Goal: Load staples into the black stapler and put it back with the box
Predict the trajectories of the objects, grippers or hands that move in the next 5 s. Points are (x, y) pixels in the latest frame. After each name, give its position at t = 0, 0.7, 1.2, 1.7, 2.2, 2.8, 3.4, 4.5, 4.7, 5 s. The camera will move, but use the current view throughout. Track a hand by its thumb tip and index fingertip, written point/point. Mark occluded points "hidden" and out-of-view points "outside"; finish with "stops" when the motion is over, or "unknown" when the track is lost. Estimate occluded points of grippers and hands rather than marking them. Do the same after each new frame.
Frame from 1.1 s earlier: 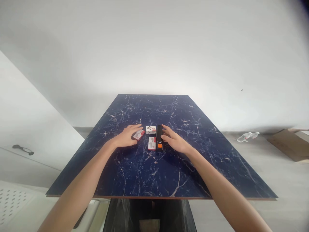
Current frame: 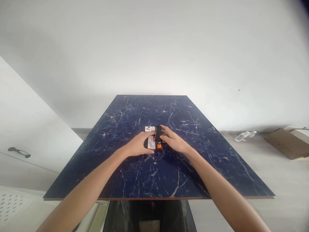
small white box with black picture: (150, 129) (150, 129) (150, 129) (150, 129) (150, 129) (150, 129) (149, 128) (152, 141) (149, 131) (152, 132)
left hand: (155, 153)/(156, 132) (155, 153)/(156, 133) (155, 153)/(156, 133) (155, 153)/(156, 133) (154, 153)/(156, 133) (155, 152)/(156, 133) (149, 131)/(149, 126) (156, 150)/(156, 134) (154, 137)/(152, 125) (155, 134)/(156, 128)
right hand: (161, 136)/(159, 124) (161, 136)/(159, 124) (161, 136)/(159, 124) (161, 136)/(159, 125) (161, 136)/(159, 124) (162, 136)/(159, 124) (162, 134)/(159, 126) (160, 146)/(159, 126) stops

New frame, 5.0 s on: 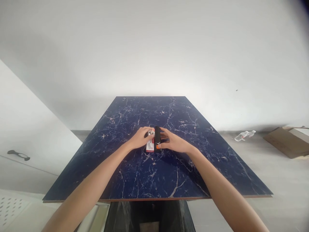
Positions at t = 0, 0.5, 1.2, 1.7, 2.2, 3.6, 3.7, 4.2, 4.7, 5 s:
black stapler with orange tab: (157, 138) (159, 138) (204, 123) (209, 121) (207, 125) (207, 125) (207, 125) (206, 121) (193, 122) (160, 122)
red and white staple box: (200, 132) (200, 132) (200, 132) (200, 132) (200, 132) (200, 132) (200, 132) (200, 132) (187, 131) (154, 132)
red and white staple box: (150, 146) (151, 145) (199, 127) (202, 127) (199, 128) (199, 128) (199, 128) (199, 128) (187, 127) (154, 128)
small white box with black picture: (151, 133) (151, 135) (195, 121) (199, 120) (195, 121) (195, 121) (195, 121) (195, 121) (184, 120) (153, 120)
left hand: (154, 134)/(155, 129) (152, 154)/(153, 129) (199, 136)/(196, 118) (199, 132)/(195, 117) (155, 146)/(155, 134) (153, 142)/(155, 136) (152, 142)/(154, 137) (153, 142)/(155, 138) (151, 140)/(154, 136) (142, 131)/(142, 126)
right hand: (159, 146)/(158, 126) (160, 140)/(158, 127) (203, 126)/(203, 120) (209, 123)/(212, 117) (156, 148)/(157, 130) (159, 143)/(157, 136) (160, 141)/(158, 135) (200, 121)/(204, 116) (193, 125)/(193, 126) (159, 125)/(161, 125)

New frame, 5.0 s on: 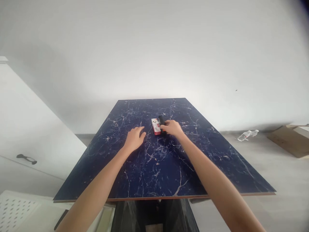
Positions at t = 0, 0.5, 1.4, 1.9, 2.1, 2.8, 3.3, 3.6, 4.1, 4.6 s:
black stapler with orange tab: (162, 123) (123, 124) (123, 126) stops
red and white staple box: (157, 133) hidden hidden hidden hidden hidden hidden hidden (111, 131) hidden
red and white staple box: (156, 129) hidden hidden hidden hidden hidden hidden hidden (104, 125) (120, 142)
small white box with black picture: (155, 122) (119, 123) stops
left hand: (145, 132)/(144, 127) (118, 126)/(121, 127) (121, 132)/(124, 128) (123, 134)/(122, 122) (121, 133)/(122, 124) (122, 135)/(122, 125) (120, 133)/(120, 125) (120, 133)/(119, 126) (103, 130)/(106, 124) (121, 137)/(120, 131)
right hand: (161, 127)/(163, 127) (120, 129)/(126, 126) (127, 122)/(123, 123) (133, 119)/(130, 119) (136, 123)/(130, 123) (137, 121)/(134, 120) (133, 125)/(129, 124) (132, 131)/(129, 131) (136, 127)/(133, 126) (137, 127)/(134, 125)

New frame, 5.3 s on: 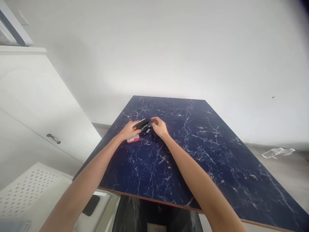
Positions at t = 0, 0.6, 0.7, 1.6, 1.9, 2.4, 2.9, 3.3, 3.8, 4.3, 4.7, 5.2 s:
black stapler with orange tab: (142, 126) (167, 136) (166, 137) (167, 138) (167, 138) (165, 138) stops
red and white staple box: (133, 139) (150, 148) stops
small white box with black picture: (149, 123) (166, 130) (170, 132) stops
silver strip of staples: (148, 131) (148, 131) (148, 131) (148, 131) (148, 131) (167, 147) (176, 149) (176, 149) (176, 149) (178, 140) (177, 140) (179, 140)
left hand: (141, 130)/(144, 124) (163, 143)/(169, 132) (163, 144)/(168, 130) (151, 136)/(154, 133) (153, 137)/(157, 130) (155, 141)/(159, 133) (154, 135)/(155, 134) (155, 135)/(155, 135) (155, 136)/(155, 135) (155, 140)/(155, 135) stops
right hand: (154, 124)/(151, 120) (174, 141)/(170, 133) (176, 142)/(173, 133) (175, 142)/(177, 141) (179, 140)/(179, 139) (167, 148)/(165, 149) (174, 143)/(173, 137) (175, 143)/(175, 139) (187, 145)/(186, 143) (184, 143)/(182, 143) (183, 141)/(179, 142) (186, 142)/(185, 141)

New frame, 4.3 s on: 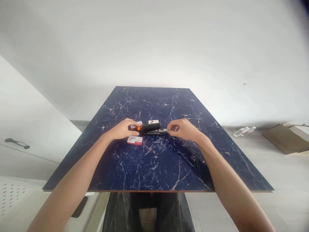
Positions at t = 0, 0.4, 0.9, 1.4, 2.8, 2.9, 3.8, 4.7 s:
black stapler with orange tab: (149, 128) (150, 128) (150, 128) (150, 129) (161, 133) stops
red and white staple box: (139, 123) (139, 123) (139, 123) (139, 123) (139, 123) (139, 123) (138, 130) (153, 139)
red and white staple box: (135, 140) (135, 140) (135, 140) (135, 140) (139, 139) (137, 140) (154, 148) (154, 148)
left hand: (139, 133)/(140, 127) (140, 133)/(140, 128) (139, 133)/(140, 127) (139, 134)/(141, 126) (148, 145)/(153, 131) (142, 146)/(146, 131) (138, 136)/(143, 123) (156, 150)/(157, 125)
right hand: (169, 132)/(166, 132) (168, 130)/(164, 131) (171, 130)/(169, 130) (167, 139)/(166, 134) (168, 137)/(167, 131) (168, 136)/(167, 131) (167, 136)/(164, 134) (166, 138)/(164, 134)

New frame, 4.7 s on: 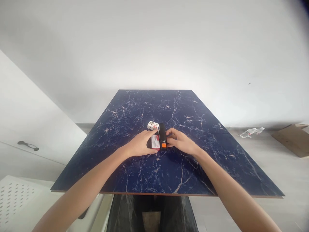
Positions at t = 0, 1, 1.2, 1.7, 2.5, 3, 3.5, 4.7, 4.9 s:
black stapler with orange tab: (163, 136) (163, 136) (162, 136) (163, 136) (164, 136) (173, 131) (216, 120) (217, 122) (217, 122)
red and white staple box: (155, 141) (155, 143) (155, 143) (155, 143) (156, 143) (166, 137) (209, 125) stops
small white box with black picture: (153, 126) (153, 126) (153, 128) (155, 131) (156, 132) (165, 128) (207, 118) (204, 119) (204, 119)
left hand: (158, 152)/(159, 128) (152, 130)/(155, 125) (152, 130)/(156, 127) (154, 135)/(157, 130) (157, 153)/(155, 124) (169, 147)/(165, 121) (212, 134)/(205, 112) (159, 145)/(161, 131) (159, 144)/(161, 130)
right hand: (168, 140)/(166, 137) (167, 140)/(166, 137) (167, 140)/(166, 137) (167, 140)/(166, 137) (166, 138)/(166, 135) (175, 130)/(174, 130) (220, 118)/(215, 117) (166, 150)/(163, 130) (165, 149)/(163, 130)

